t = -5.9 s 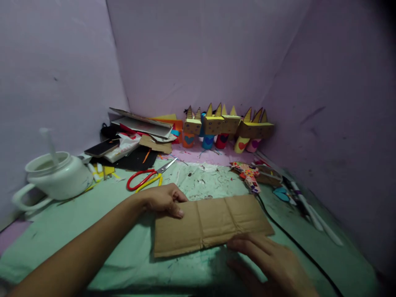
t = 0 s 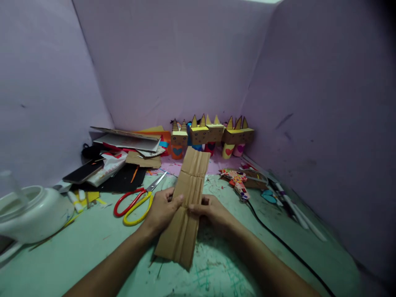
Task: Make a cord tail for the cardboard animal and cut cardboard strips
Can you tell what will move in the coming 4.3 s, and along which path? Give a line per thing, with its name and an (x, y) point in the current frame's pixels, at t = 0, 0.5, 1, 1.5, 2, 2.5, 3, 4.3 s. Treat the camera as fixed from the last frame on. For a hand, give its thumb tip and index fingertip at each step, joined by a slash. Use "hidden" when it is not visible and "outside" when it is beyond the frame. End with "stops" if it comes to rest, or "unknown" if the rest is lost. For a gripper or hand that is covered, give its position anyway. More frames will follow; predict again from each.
creased brown cardboard piece: (186, 205) (201, 193) (214, 184) (227, 170) (249, 149) (242, 153) (243, 152) (237, 156)
red and yellow scissors: (141, 199) (144, 195) (144, 200) (157, 210) (180, 219) (194, 219) (197, 220) (201, 226)
left hand: (189, 195)/(188, 195) (131, 207)/(138, 191) (139, 203)/(139, 188) (170, 208)/(170, 195) (189, 216)/(192, 218) (204, 213)/(205, 216) (200, 225)/(203, 207) (200, 232)/(205, 225)
right hand: (189, 207)/(184, 205) (207, 196)/(202, 191) (212, 189)/(210, 186) (227, 174)/(224, 169) (254, 152)/(250, 152) (245, 157)/(243, 155) (244, 158)/(243, 156) (240, 162)/(236, 162)

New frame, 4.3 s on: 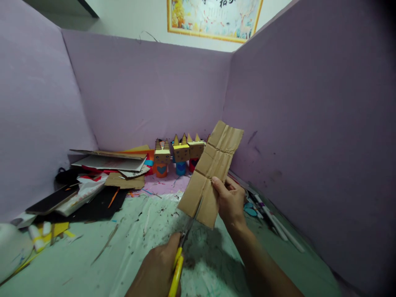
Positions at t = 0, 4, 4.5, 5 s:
creased brown cardboard piece: (210, 173) (197, 194) (203, 190) (200, 193)
red and yellow scissors: (180, 252) (159, 287) (154, 290) (172, 271)
left hand: (177, 260)/(184, 251) (183, 249)/(184, 259) (169, 294)/(175, 269) (189, 262)/(178, 256)
right hand: (212, 179)/(210, 179) (211, 192)/(206, 195) (212, 196)/(210, 205) (213, 195)/(208, 193)

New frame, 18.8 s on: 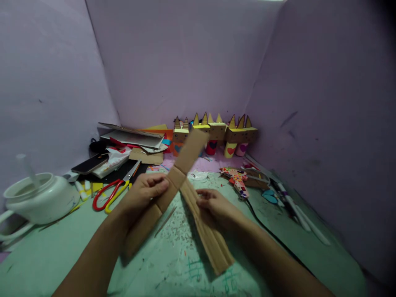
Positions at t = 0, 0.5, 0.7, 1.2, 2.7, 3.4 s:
creased brown cardboard piece: (203, 221) (198, 235) stops
flat brown cardboard strip: (168, 190) (193, 204) (192, 205) (187, 208) (186, 206) (179, 178)
left hand: (172, 184)/(173, 185) (191, 205)/(190, 204) (191, 206)/(189, 204) (187, 222)/(189, 215) (192, 203)/(193, 204) (182, 190)/(181, 186)
right hand: (198, 199)/(193, 194) (220, 208)/(211, 199) (209, 219)/(194, 207) (210, 224)/(192, 210) (192, 191)/(191, 189) (187, 207)/(185, 203)

